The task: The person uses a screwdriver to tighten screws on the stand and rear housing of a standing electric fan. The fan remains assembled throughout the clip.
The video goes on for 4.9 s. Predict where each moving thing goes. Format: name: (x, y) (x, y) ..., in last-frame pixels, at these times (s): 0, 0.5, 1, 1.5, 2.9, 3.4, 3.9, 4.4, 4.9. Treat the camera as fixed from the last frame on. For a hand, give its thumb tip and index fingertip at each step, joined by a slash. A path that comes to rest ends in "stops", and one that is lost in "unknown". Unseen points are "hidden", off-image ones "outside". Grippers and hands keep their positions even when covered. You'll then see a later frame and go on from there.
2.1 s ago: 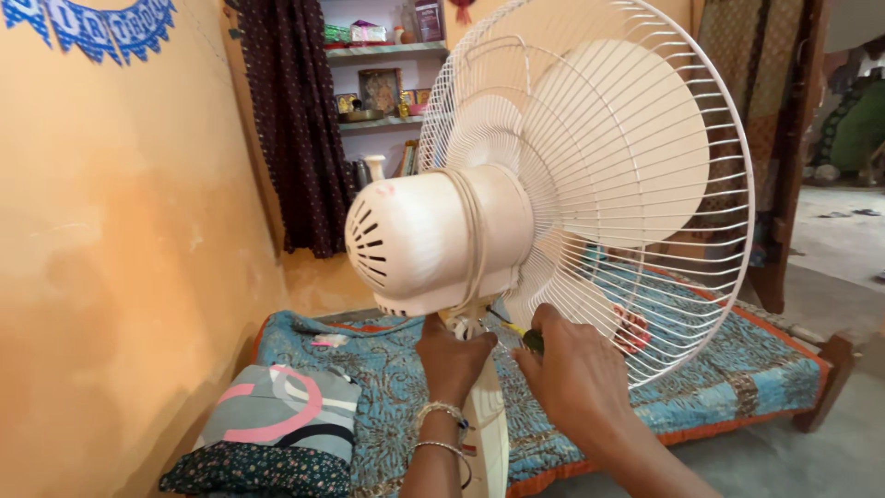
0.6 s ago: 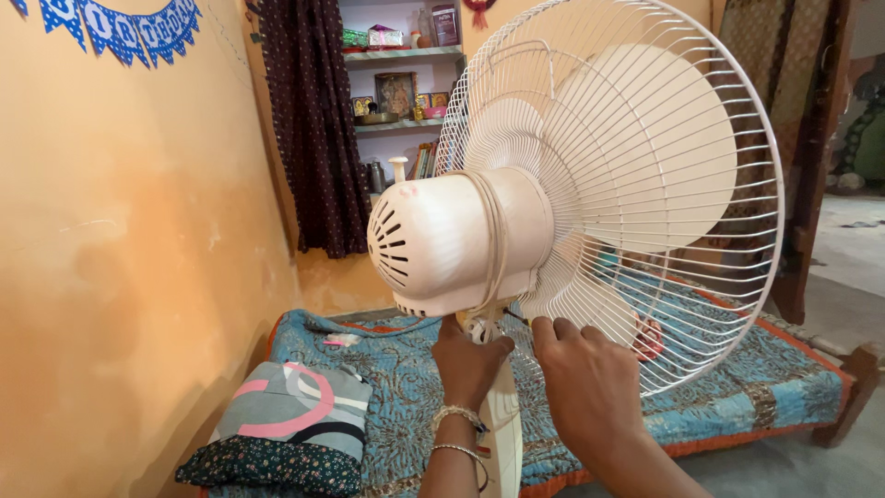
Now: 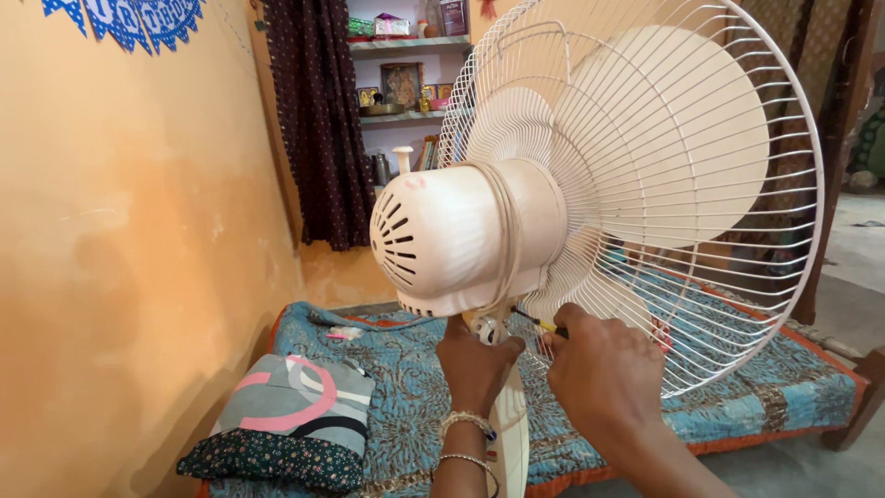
green and yellow screwdriver: (556, 329) (546, 340) (587, 378) (600, 387) (578, 358) (549, 343) (534, 343) (564, 345) (583, 355)
left hand: (519, 335)/(478, 305) (517, 337)/(475, 305) (513, 338)/(445, 304) (528, 362)/(506, 335) (553, 366)/(507, 331) (555, 349)/(521, 325) (544, 342)/(500, 326) (542, 350)/(493, 329) (542, 349)/(483, 326)
right hand: (551, 335)/(565, 331) (542, 336)/(558, 350) (584, 382)/(596, 387) (597, 402)/(597, 373) (580, 376)/(582, 345) (586, 391)/(561, 332) (532, 377)/(546, 393) (563, 342)/(568, 351) (589, 340)/(596, 378)

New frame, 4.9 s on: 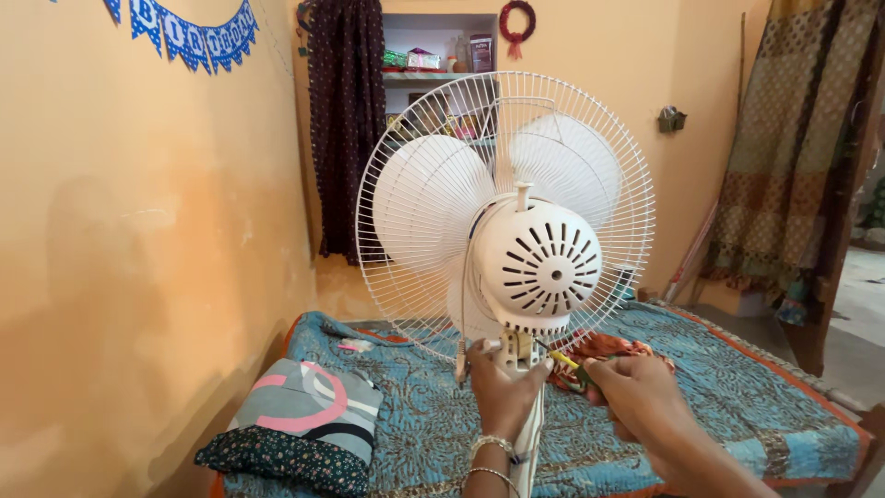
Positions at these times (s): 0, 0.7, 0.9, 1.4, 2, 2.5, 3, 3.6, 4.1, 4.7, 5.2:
green and yellow screwdriver: (579, 371) (553, 367) (545, 358) (537, 368) (526, 363) (552, 370) (597, 402) (560, 405) (560, 415) stops
left hand: (544, 365)/(492, 341) (532, 353)/(508, 331) (532, 354)/(507, 333) (525, 350)/(501, 333) (530, 349)/(504, 331) (526, 351)/(503, 331) (509, 354)/(488, 338) (525, 355)/(499, 355) (532, 366)/(491, 365) (548, 396)/(555, 400) (544, 402)/(557, 402)
right hand: (586, 358)/(590, 392) (555, 380)/(553, 350) (565, 388)/(549, 352) (558, 413)/(530, 356) (539, 401)/(529, 364) (539, 366)/(550, 366) (590, 416)/(602, 387) (579, 435)/(574, 413) (571, 408)/(560, 427) (555, 415)/(571, 426) (567, 457)/(577, 443)

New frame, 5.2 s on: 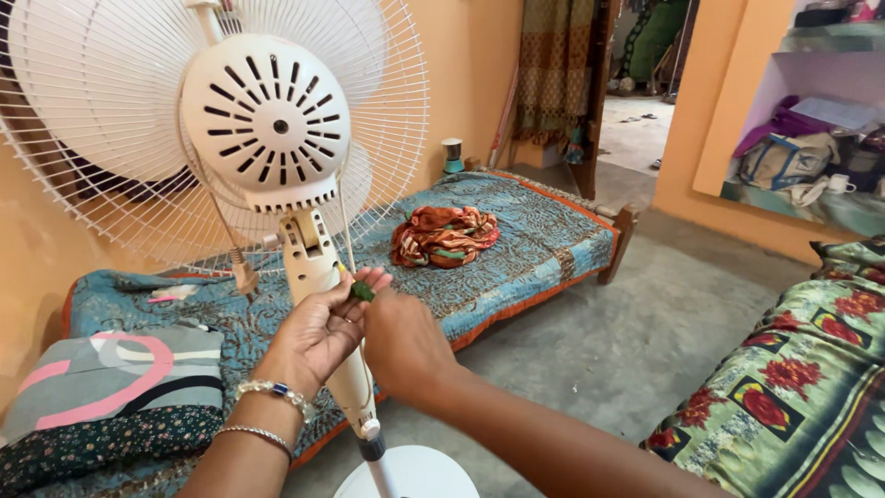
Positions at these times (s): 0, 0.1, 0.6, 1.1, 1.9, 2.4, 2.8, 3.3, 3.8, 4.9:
left hand: (348, 279)/(362, 275) (348, 278)/(361, 275) (343, 280)/(353, 273) (341, 281)/(344, 274) (340, 276)/(349, 273) (342, 273)/(347, 269) (342, 268)/(347, 263) (342, 267)/(349, 266) (337, 268)/(341, 267) (337, 273)/(341, 270)
right hand: (374, 321)/(382, 305) (361, 321)/(368, 318) (377, 319)/(379, 292) (367, 290)/(382, 307) (355, 309)/(371, 331) (366, 304)/(373, 310) (364, 304)/(381, 312) (356, 300)/(379, 286) (366, 310)/(377, 324) (374, 302)/(387, 303)

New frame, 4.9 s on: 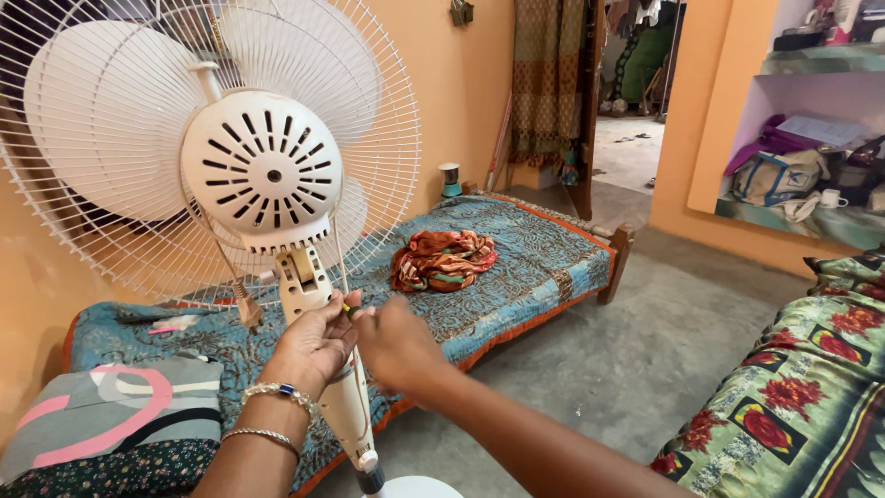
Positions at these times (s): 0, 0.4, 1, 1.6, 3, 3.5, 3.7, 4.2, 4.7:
green and yellow screwdriver: (353, 313) (349, 312) (343, 309) (347, 305) (331, 324) (312, 340) (308, 338) (301, 329) (310, 330)
left hand: (335, 298)/(339, 295) (335, 295)/(335, 293) (335, 291)/(337, 289) (339, 291)/(342, 289) (327, 305)/(342, 302) (312, 328)/(325, 318) (311, 330)/(318, 318) (314, 319)/(321, 308) (309, 316)/(316, 305)
right hand: (369, 328)/(382, 329) (377, 361)/(376, 332) (355, 305)/(345, 344) (360, 313)/(367, 335) (331, 349)/(349, 308) (321, 372)/(339, 331) (320, 369)/(315, 308) (320, 365)/(312, 302) (311, 352)/(333, 368)

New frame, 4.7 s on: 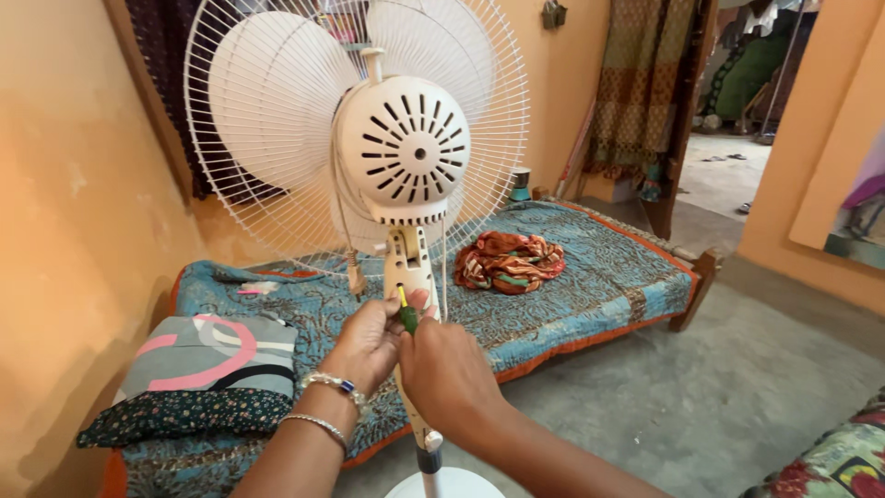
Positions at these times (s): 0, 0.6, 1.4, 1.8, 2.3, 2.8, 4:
right hand: (408, 338)/(425, 357) (415, 363)/(428, 347) (427, 357)/(435, 340) (423, 331)/(409, 359) (415, 330)/(436, 332) (431, 325)/(414, 355) (438, 346)/(443, 316)

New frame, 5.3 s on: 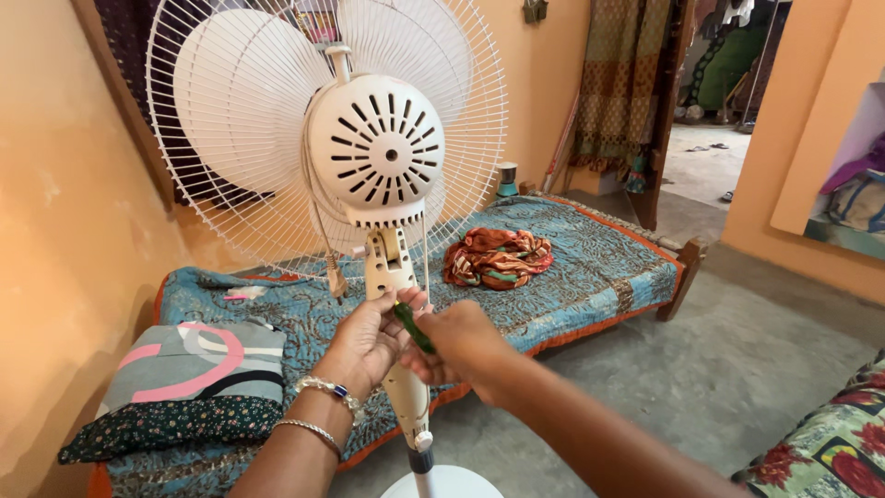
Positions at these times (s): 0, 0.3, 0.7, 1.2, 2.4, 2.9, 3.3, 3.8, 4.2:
green and yellow screwdriver: (407, 317) (400, 313) (402, 315) (405, 313) (401, 383) (391, 374) stops
left hand: (392, 294)/(406, 292) (392, 292)/(401, 292) (389, 289)/(403, 287) (390, 288)/(400, 290) (390, 347)/(408, 362) (389, 343)/(407, 354) (391, 341)/(409, 353) (389, 341)/(407, 351) (387, 351)/(401, 351)
right hand: (421, 319)/(415, 345) (412, 337)/(428, 325) (416, 311)/(406, 332) (410, 332)/(424, 339) (405, 397)/(408, 419) (379, 411)/(394, 415) (382, 409)/(404, 422) (387, 405)/(410, 416) (407, 383)/(395, 387)

